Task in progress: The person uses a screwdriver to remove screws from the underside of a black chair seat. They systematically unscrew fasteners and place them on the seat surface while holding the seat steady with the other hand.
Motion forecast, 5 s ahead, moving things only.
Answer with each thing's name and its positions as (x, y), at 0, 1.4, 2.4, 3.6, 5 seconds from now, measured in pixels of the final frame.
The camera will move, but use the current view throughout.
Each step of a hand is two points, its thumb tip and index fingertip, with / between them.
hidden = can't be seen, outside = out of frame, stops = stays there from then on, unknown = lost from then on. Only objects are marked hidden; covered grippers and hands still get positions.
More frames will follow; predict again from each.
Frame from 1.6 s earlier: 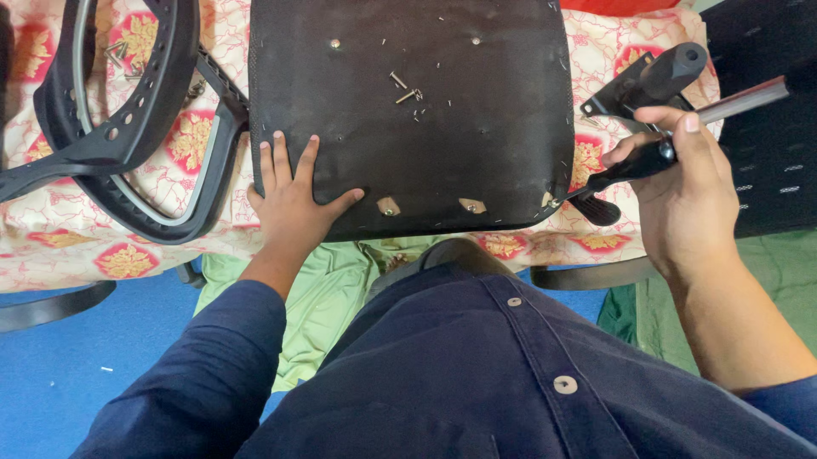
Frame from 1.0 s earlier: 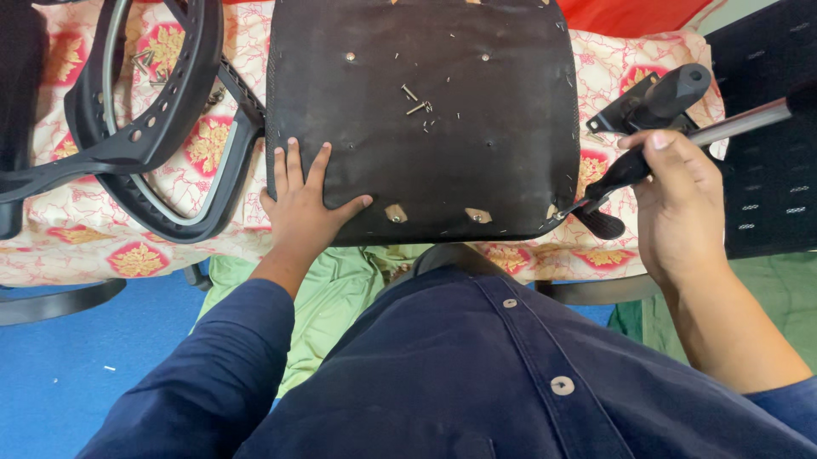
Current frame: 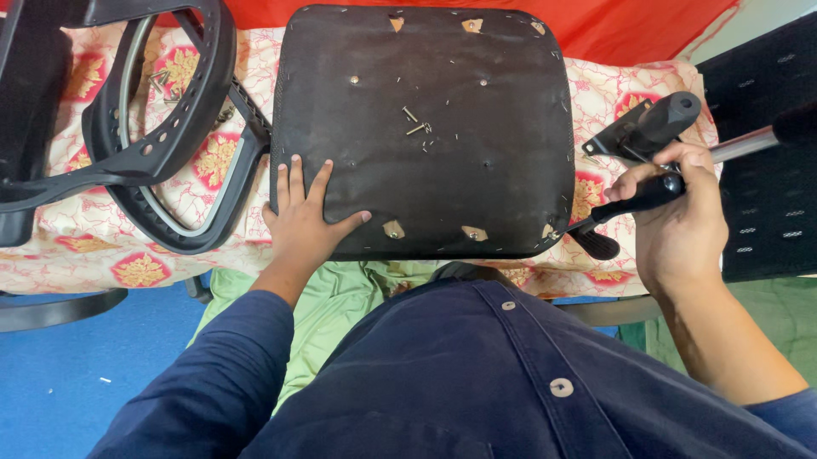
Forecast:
black-handled screwdriver: (625, 205) (619, 206) (609, 198) (587, 205) (619, 213)
right hand: (694, 154)/(663, 161) (680, 157)/(660, 174) (657, 159)/(630, 161) (600, 183)/(627, 173) (678, 184)/(647, 166)

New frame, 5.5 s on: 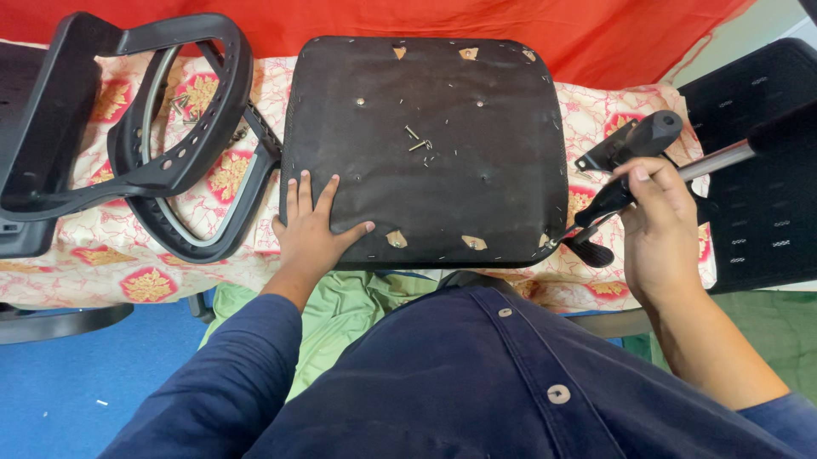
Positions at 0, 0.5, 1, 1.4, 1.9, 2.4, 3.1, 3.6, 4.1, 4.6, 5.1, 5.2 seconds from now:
black-handled screwdriver: (604, 205) (604, 211) (619, 217) (620, 206) (619, 212) (624, 210) (609, 203) (611, 210) stops
right hand: (641, 172)/(624, 173) (645, 168)/(636, 173) (698, 169)/(655, 186) (684, 169)/(663, 171) (675, 178)/(663, 181) (691, 176)/(658, 160) (658, 171)/(628, 168) (658, 177)/(655, 173) (672, 170)/(634, 166) (655, 171)/(639, 178) (669, 183)/(658, 185) (665, 183)/(653, 179)

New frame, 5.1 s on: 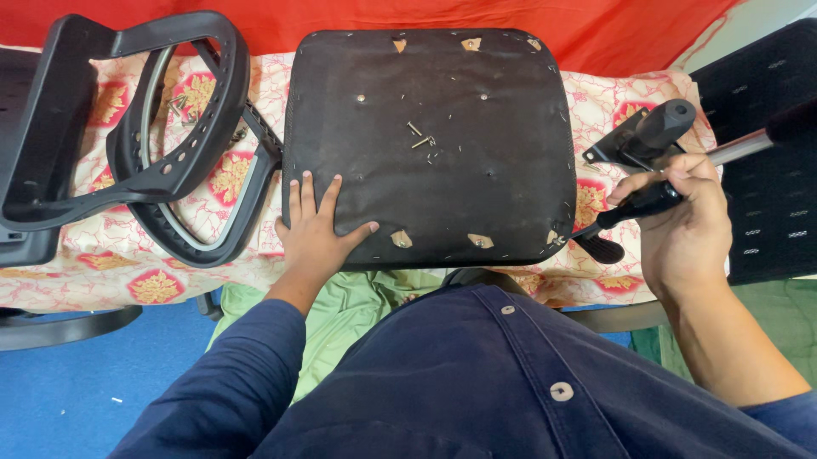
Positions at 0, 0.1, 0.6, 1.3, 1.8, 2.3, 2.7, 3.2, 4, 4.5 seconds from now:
right hand: (682, 175)/(671, 177) (678, 176)/(665, 171) (693, 161)/(670, 178) (691, 159)/(658, 169) (646, 169)/(646, 162) (693, 178)/(662, 166) (696, 191)/(668, 189) (687, 165)/(659, 168) (707, 165)/(667, 178) (674, 166)/(634, 179)

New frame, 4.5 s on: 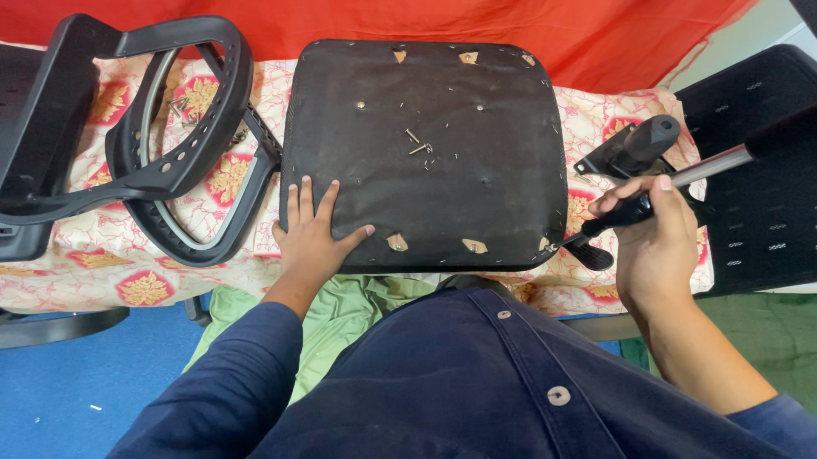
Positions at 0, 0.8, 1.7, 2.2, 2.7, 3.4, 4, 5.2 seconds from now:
black-handled screwdriver: (609, 219) (617, 227) (596, 219) (613, 235) (612, 236) (610, 225) (616, 212) (581, 253)
right hand: (667, 183)/(629, 194) (687, 185)/(651, 203) (619, 188)/(600, 191) (622, 227)/(631, 217) (629, 237)/(646, 219) (614, 243)/(633, 208) (616, 220)/(629, 201) (550, 253)/(562, 259)

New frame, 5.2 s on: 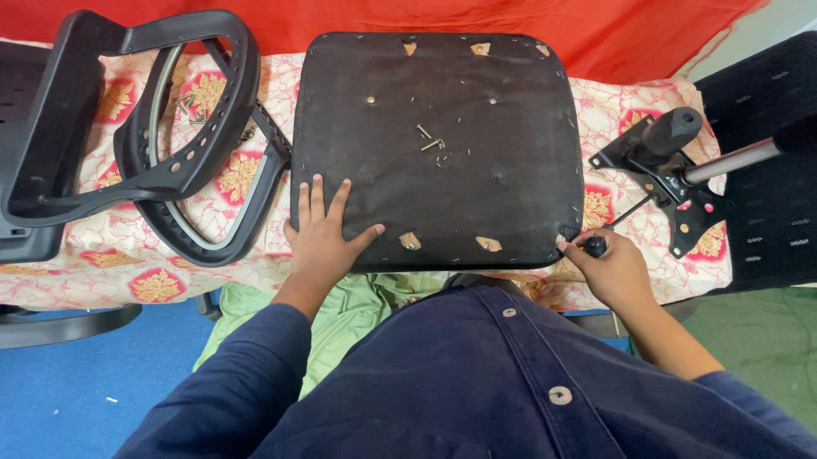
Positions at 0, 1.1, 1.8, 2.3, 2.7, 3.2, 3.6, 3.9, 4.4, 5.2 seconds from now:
black-handled screwdriver: (594, 247) (572, 271) (538, 233) (554, 219) (554, 199) (565, 223) (566, 234) (552, 224) (543, 227) (522, 211)
silver screw: (562, 245) (456, 151) stops
left hand: (382, 232)/(345, 181) (384, 232)/(344, 181) (387, 230)/(348, 182) (386, 228)/(347, 180) (386, 228)/(348, 181) (429, 262)/(397, 196) (464, 290)/(464, 227) (477, 294)/(495, 247) (483, 296)/(494, 252) (525, 233)/(569, 181)
right hand: (562, 247)/(574, 253) (537, 242)/(532, 249) (492, 204)/(481, 192) (534, 160)/(539, 178) (588, 134)/(574, 170) (615, 204)/(589, 228) (620, 220)/(595, 244) (602, 204)/(578, 234) (573, 201)/(554, 218) (546, 199)/(526, 199)

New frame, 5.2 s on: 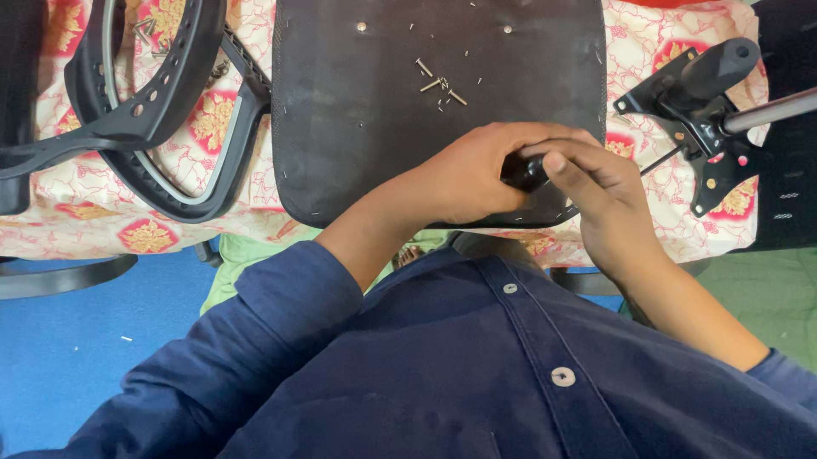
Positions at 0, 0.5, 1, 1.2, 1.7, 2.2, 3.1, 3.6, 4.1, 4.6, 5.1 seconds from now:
black-handled screwdriver: (523, 172) (525, 177) (521, 189) (516, 196) (493, 203) (501, 202) (496, 189) (490, 190) (496, 200) (487, 189) (505, 181)
left hand: (526, 198)/(581, 138) (510, 202)/(511, 165) (385, 138)/(349, 88) (384, 135)/(348, 87) (384, 133)/(348, 85) (384, 131)/(349, 84) (378, 131)/(348, 83) (515, 117)/(534, 124) (508, 216)/(515, 184) (504, 210)/(489, 180) (336, 151)/(307, 115)
right hand: (552, 160)/(529, 158) (528, 186)/(540, 162) (519, 183)/(539, 179) (516, 209)/(517, 185) (498, 206)/(520, 194) (542, 206)/(509, 193) (483, 206)/(494, 170) (501, 216)/(499, 175) (509, 226)/(469, 179) (480, 205)/(509, 181) (507, 165)/(533, 163)

